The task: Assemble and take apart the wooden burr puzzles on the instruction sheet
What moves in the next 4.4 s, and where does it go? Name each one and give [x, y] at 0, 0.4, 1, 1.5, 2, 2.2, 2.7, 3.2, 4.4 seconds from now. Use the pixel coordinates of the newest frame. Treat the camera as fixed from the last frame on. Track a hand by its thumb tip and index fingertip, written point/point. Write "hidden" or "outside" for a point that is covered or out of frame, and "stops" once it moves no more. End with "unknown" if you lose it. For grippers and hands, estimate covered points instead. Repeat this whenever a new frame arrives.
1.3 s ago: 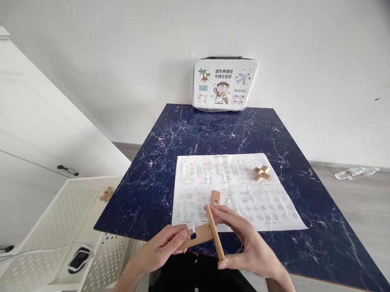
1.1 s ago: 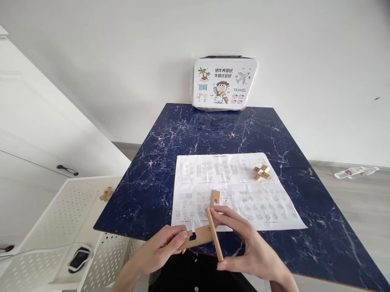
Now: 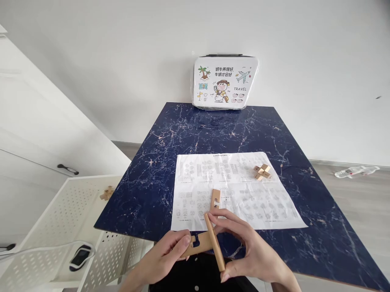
flat notched wooden slat: [200, 243] [200, 242] [201, 241] [208, 246] [206, 248] [206, 248] [208, 252] [200, 263] [183, 212]
flat slotted wooden slat marked 2: [214, 242] [214, 241] [212, 242] [202, 251] [206, 251] [207, 251] [212, 254] [208, 253] [187, 214]
left hand: [190, 237]/[184, 256] [188, 236]/[193, 248] [193, 235]/[195, 251] [198, 238]/[202, 256] [194, 241]/[193, 265] [195, 242]/[193, 266] [195, 244]/[184, 270] unknown
right hand: [218, 288]/[206, 217] [216, 286]/[207, 216] [210, 282]/[205, 217] outside/[199, 212] [216, 279]/[202, 219] [216, 279]/[202, 221] [215, 287]/[206, 222] [209, 286]/[204, 224] [211, 206]/[217, 202]

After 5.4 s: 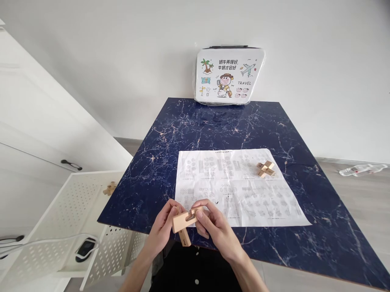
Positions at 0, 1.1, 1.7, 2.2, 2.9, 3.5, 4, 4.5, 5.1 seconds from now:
flat notched wooden slat: [181, 216] [181, 223] [188, 236] [206, 219] [285, 188] stops
flat slotted wooden slat marked 2: [182, 230] [180, 229] [185, 238] [205, 221] [287, 187] stops
flat wooden slat with side notch: [187, 219] [176, 226] [180, 237] [204, 218] [286, 190] stops
left hand: [178, 206]/[181, 216] [176, 206]/[181, 215] [184, 210]/[189, 223] [171, 194]/[178, 200] [170, 195]/[173, 199] [176, 199]/[178, 199] stops
right hand: [197, 209]/[193, 212] [188, 214]/[187, 216] [192, 228]/[191, 226] [219, 214]/[217, 226] [282, 203]/[296, 210] [253, 212]/[250, 217] stops

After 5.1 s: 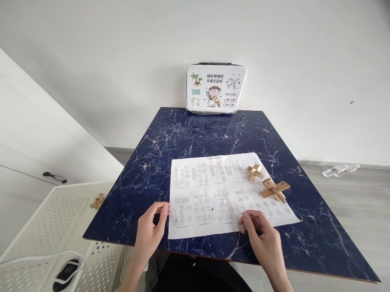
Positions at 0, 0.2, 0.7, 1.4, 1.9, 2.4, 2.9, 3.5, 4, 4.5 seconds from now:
small notched wooden block: [255, 172] [255, 172] [255, 172] [255, 172] [255, 172] [255, 172] [255, 172] [251, 171] [227, 171] [213, 189]
small notched wooden block marked 3: [255, 172] [255, 172] [255, 172] [255, 172] [255, 172] [255, 172] [255, 172] [251, 171] [227, 171] [213, 189]
small notched wooden block: [255, 172] [255, 172] [255, 172] [255, 172] [255, 172] [255, 172] [255, 172] [251, 171] [227, 171] [213, 189]
left hand: [168, 207]/[171, 208] [169, 207]/[171, 208] [169, 207]/[170, 209] [169, 206]/[171, 208] [170, 206]/[171, 209] [169, 208]/[171, 209] [168, 208]/[170, 210] [167, 208]/[170, 210] [167, 208]/[170, 210] [188, 202]/[190, 203]
right hand: [244, 214]/[243, 220] [244, 215]/[242, 220] [245, 214]/[242, 219] [244, 213]/[241, 219] [243, 213]/[241, 219] [240, 213]/[239, 218] [233, 183]/[245, 166] [234, 180]/[245, 166] [227, 181]/[231, 179] [219, 192]/[228, 195]

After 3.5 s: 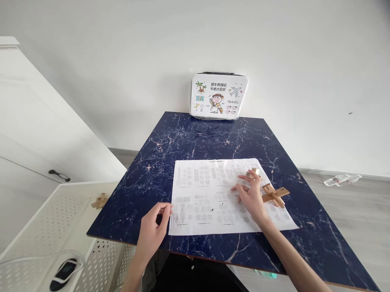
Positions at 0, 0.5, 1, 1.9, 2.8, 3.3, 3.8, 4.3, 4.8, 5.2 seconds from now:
small notched wooden block: [252, 175] [229, 174] [215, 190] [205, 206] [204, 206] [205, 210] [206, 212] [208, 216] stops
small notched wooden block marked 3: [252, 175] [229, 174] [215, 190] [205, 204] [204, 205] [206, 207] [208, 209] [209, 213] stops
small notched wooden block: [252, 175] [229, 174] [215, 190] [204, 207] [203, 207] [203, 210] [205, 212] [207, 216] stops
left hand: [170, 207]/[172, 210] [170, 208]/[173, 210] [191, 202]/[192, 203] [208, 210]/[205, 198] [208, 211]/[204, 197] [215, 219]/[206, 197] [215, 220]/[209, 201] [215, 222]/[214, 208] [218, 222]/[208, 203] [218, 225]/[208, 203]
right hand: [235, 183]/[246, 171] [229, 184]/[232, 183] [221, 194]/[229, 197] [207, 213]/[206, 209] [207, 214]/[208, 210] [208, 209]/[207, 202] [211, 210]/[207, 210] [213, 213]/[209, 214] [209, 212]/[214, 212] [208, 213]/[214, 212]

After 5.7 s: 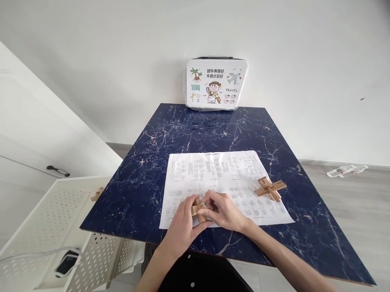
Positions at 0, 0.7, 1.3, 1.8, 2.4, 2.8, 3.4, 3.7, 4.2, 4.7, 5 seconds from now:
small notched wooden block: [200, 210] [197, 213] [197, 211] [196, 208] [194, 208] [194, 216] [195, 216] [194, 216] [205, 192] [205, 186] [207, 181]
small notched wooden block marked 3: [201, 208] [199, 211] [199, 210] [198, 208] [198, 208] [197, 216] [199, 215] [198, 216] [190, 206] [194, 207] [193, 207]
small notched wooden block: [199, 210] [196, 214] [196, 211] [195, 210] [194, 210] [193, 217] [194, 216] [192, 217] [188, 206] [193, 204] [193, 203]
left hand: [210, 220]/[201, 198] [209, 224]/[204, 203] [201, 212]/[201, 198] [204, 219]/[199, 195] [201, 214]/[198, 193] [196, 212]/[194, 191] [198, 210]/[194, 194] [199, 213]/[195, 194] [186, 199]/[190, 194] [204, 216]/[195, 192] [203, 214]/[195, 193]
right hand: [197, 212]/[206, 210] [201, 216]/[204, 215] [199, 216]/[199, 214] [200, 213]/[198, 207] [201, 217]/[195, 202] [195, 234]/[186, 202] [196, 228]/[189, 204] [197, 227]/[191, 205] [202, 204]/[205, 183] [204, 192]/[207, 176] [202, 202]/[200, 196]

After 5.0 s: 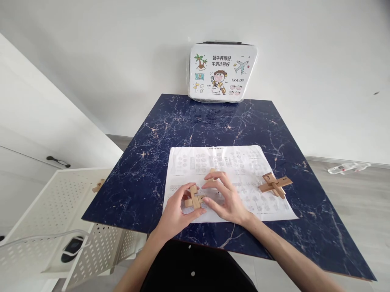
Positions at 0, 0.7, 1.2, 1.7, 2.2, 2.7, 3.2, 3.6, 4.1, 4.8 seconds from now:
small notched wooden block: [211, 172] [211, 172] [211, 172] [211, 172] [211, 172] [202, 182] [199, 182] [196, 182] hidden hidden
small notched wooden block marked 3: [195, 201] [197, 200] [197, 202] [196, 200] [214, 185] [207, 193] [206, 190] [201, 181] hidden hidden
small notched wooden block: [195, 197] [195, 198] [193, 197] [184, 189] [190, 191] [192, 193] [191, 192] [190, 187] [191, 193] [175, 158]
left hand: [206, 208]/[197, 186] [203, 204]/[200, 187] [197, 200]/[199, 191] [187, 190]/[188, 183] [198, 197]/[188, 180] [199, 201]/[192, 184] [198, 197]/[191, 179] [197, 195]/[190, 174] [198, 196]/[198, 179] [180, 160]/[180, 150]
right hand: [205, 196]/[203, 190] [202, 205]/[200, 198] [199, 211]/[198, 201] [199, 206]/[200, 198] [221, 170]/[220, 179] [210, 180]/[209, 185] [211, 179]/[210, 178] [208, 185]/[203, 179] [203, 193]/[195, 190] [205, 190]/[199, 191]

